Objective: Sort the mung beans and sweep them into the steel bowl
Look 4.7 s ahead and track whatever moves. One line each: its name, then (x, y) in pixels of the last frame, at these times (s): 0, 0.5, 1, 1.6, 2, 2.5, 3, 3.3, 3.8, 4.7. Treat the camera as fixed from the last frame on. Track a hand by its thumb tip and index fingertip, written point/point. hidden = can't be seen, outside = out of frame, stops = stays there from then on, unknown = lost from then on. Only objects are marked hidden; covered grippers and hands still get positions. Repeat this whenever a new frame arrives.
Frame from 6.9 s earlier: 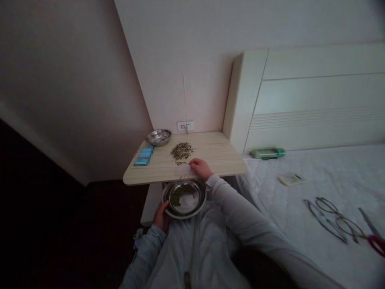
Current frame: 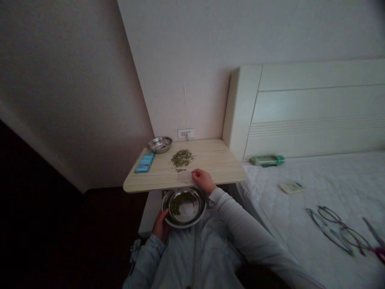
translucent plastic card: (186, 177) (189, 175) (200, 165) (202, 175) (199, 168) (198, 160) (198, 157) (197, 158) (198, 157) (206, 172)
right hand: (193, 176)/(191, 174) (197, 174)/(195, 173) (206, 163)/(205, 163) (211, 179)/(208, 177) (210, 172)/(205, 169) (208, 162)/(203, 160) (206, 158)/(203, 158) (206, 159)/(203, 159) (206, 157)/(203, 157) (216, 173)/(212, 171)

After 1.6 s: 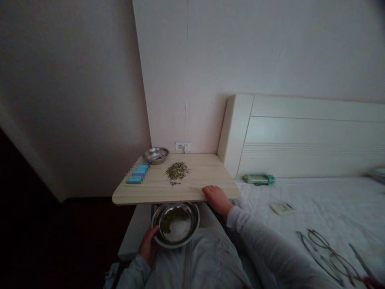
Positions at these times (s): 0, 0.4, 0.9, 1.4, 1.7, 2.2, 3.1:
translucent plastic card: (197, 189) (194, 182) (194, 173) (193, 171) (193, 171) (194, 170) (201, 186)
right hand: (205, 194)/(203, 192) (204, 186)/(200, 184) (203, 176)/(199, 174) (202, 172)/(198, 171) (201, 173)/(198, 172) (201, 171)/(198, 171) (210, 188)/(206, 186)

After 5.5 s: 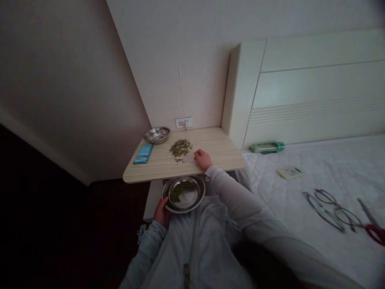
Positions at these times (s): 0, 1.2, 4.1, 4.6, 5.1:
translucent plastic card: (190, 157) (191, 158) (182, 161) (158, 173) (169, 175)
right hand: (196, 154)/(194, 155) (197, 154)/(195, 156) (187, 158)/(185, 157) (166, 170)/(163, 169) (176, 173)/(173, 174)

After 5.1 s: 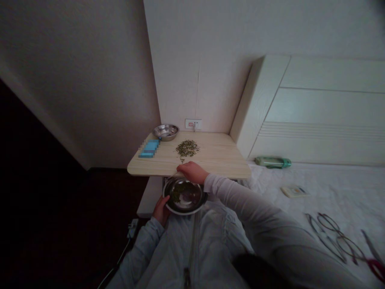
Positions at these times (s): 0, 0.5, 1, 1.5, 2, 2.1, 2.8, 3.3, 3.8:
translucent plastic card: (173, 173) (184, 166) (195, 170) (191, 161) (190, 162) (190, 162) (189, 165) stops
right hand: (181, 173)/(177, 173) (194, 166)/(190, 165) (204, 171)/(200, 169) (199, 160)/(196, 158) (198, 161)/(195, 158) (198, 161)/(194, 158) (197, 163)/(193, 162) stops

